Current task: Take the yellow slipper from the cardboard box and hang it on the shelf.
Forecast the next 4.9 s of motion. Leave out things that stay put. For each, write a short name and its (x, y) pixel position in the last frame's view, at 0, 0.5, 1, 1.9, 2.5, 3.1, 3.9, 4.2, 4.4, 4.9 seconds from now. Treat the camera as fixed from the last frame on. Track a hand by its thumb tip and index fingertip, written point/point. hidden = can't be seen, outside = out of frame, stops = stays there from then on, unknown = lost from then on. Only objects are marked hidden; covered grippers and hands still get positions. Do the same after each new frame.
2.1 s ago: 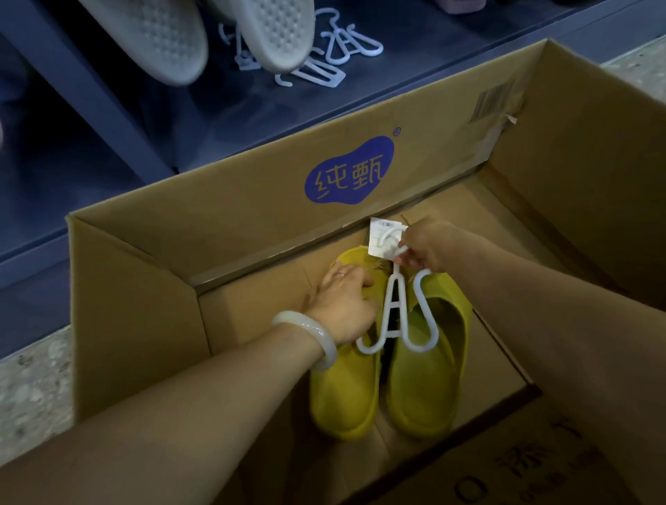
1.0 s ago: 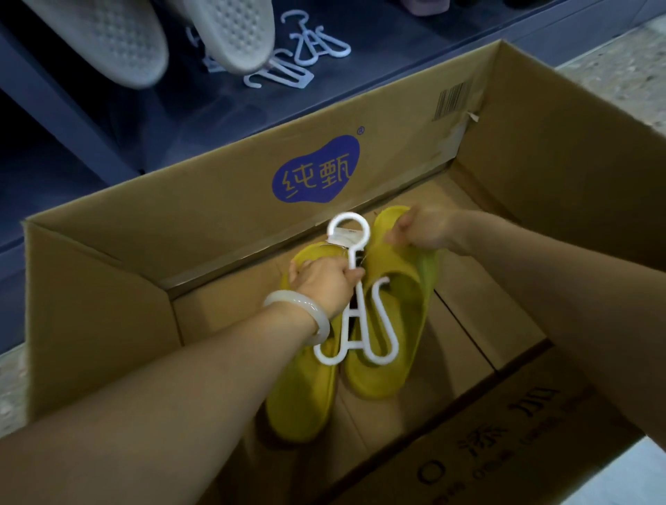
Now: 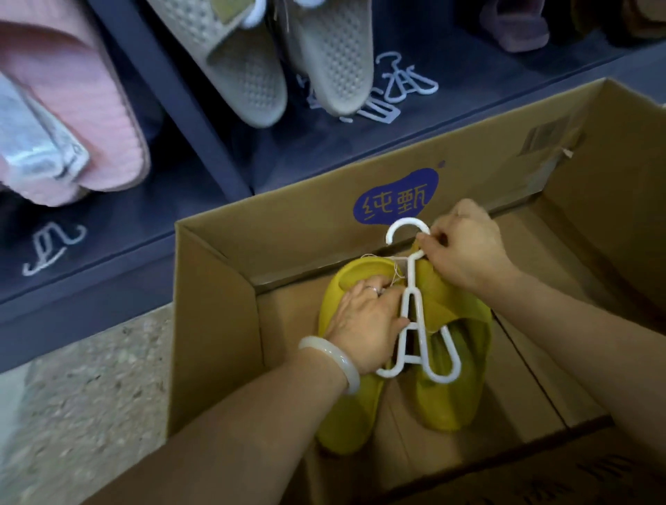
pair of yellow slippers on a white hanger: (406, 344) (350, 301) outside hidden outside outside outside outside outside outside
left hand: (407, 313)/(405, 280) (319, 245)/(261, 169) unknown
right hand: (421, 230)/(430, 242) (353, 168)/(379, 197) unknown

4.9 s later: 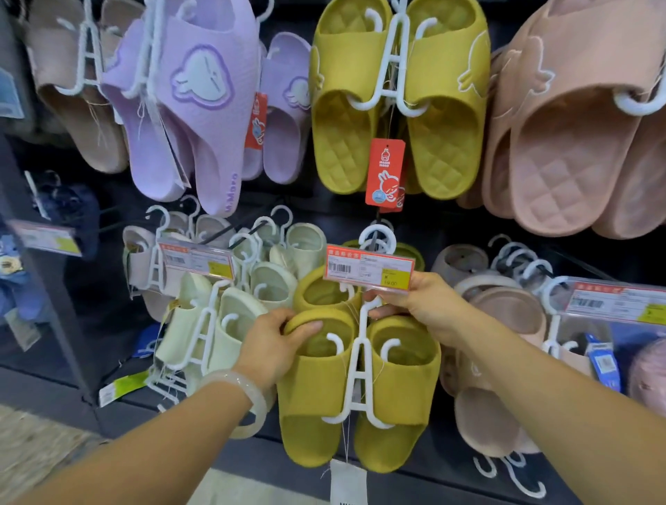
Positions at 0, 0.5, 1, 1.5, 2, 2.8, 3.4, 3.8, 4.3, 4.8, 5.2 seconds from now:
pair of yellow slippers on a white hanger: (360, 387) (353, 375) (396, 423) (376, 373) (377, 371) (364, 387) (364, 392) (370, 388) stops
left hand: (320, 317)/(313, 322) (311, 312)/(302, 316) (339, 361)/(335, 359) (325, 305)/(321, 309) (324, 299)/(322, 295) (328, 319)/(323, 297) (365, 327)/(341, 289) (365, 324)/(341, 298) (362, 323)/(341, 295) (364, 391)/(348, 300) (360, 388)/(349, 300)
right hand: (369, 288)/(361, 278) (372, 283)/(366, 284) (406, 304)/(402, 310) (400, 260)/(392, 265) (396, 261)/(394, 264) (387, 286)/(380, 287) (380, 244)/(382, 243) (396, 231)/(391, 245) (390, 236)/(388, 253) (404, 315)/(410, 302) (384, 341)/(401, 301)

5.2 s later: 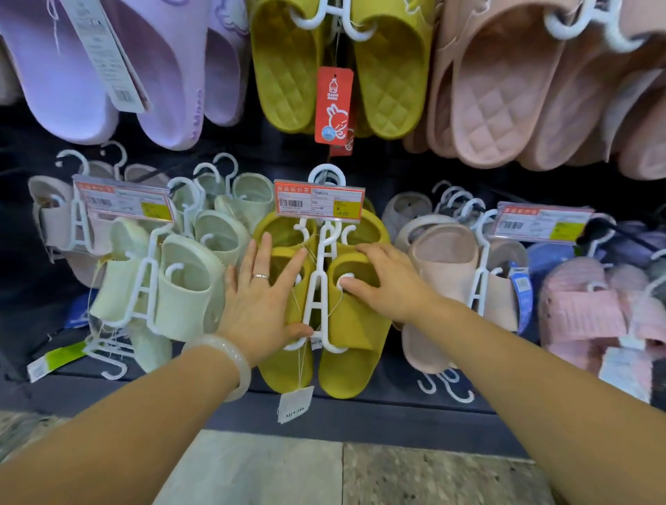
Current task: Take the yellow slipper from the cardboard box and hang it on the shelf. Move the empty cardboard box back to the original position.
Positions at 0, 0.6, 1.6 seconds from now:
pair of yellow slippers on a white hanger: (325, 321) (305, 310) hidden
left hand: (316, 322)/(302, 239) (450, 352)/(444, 282) outside/(644, 496)
right hand: (338, 277)/(353, 240) (489, 342)/(498, 301) outside

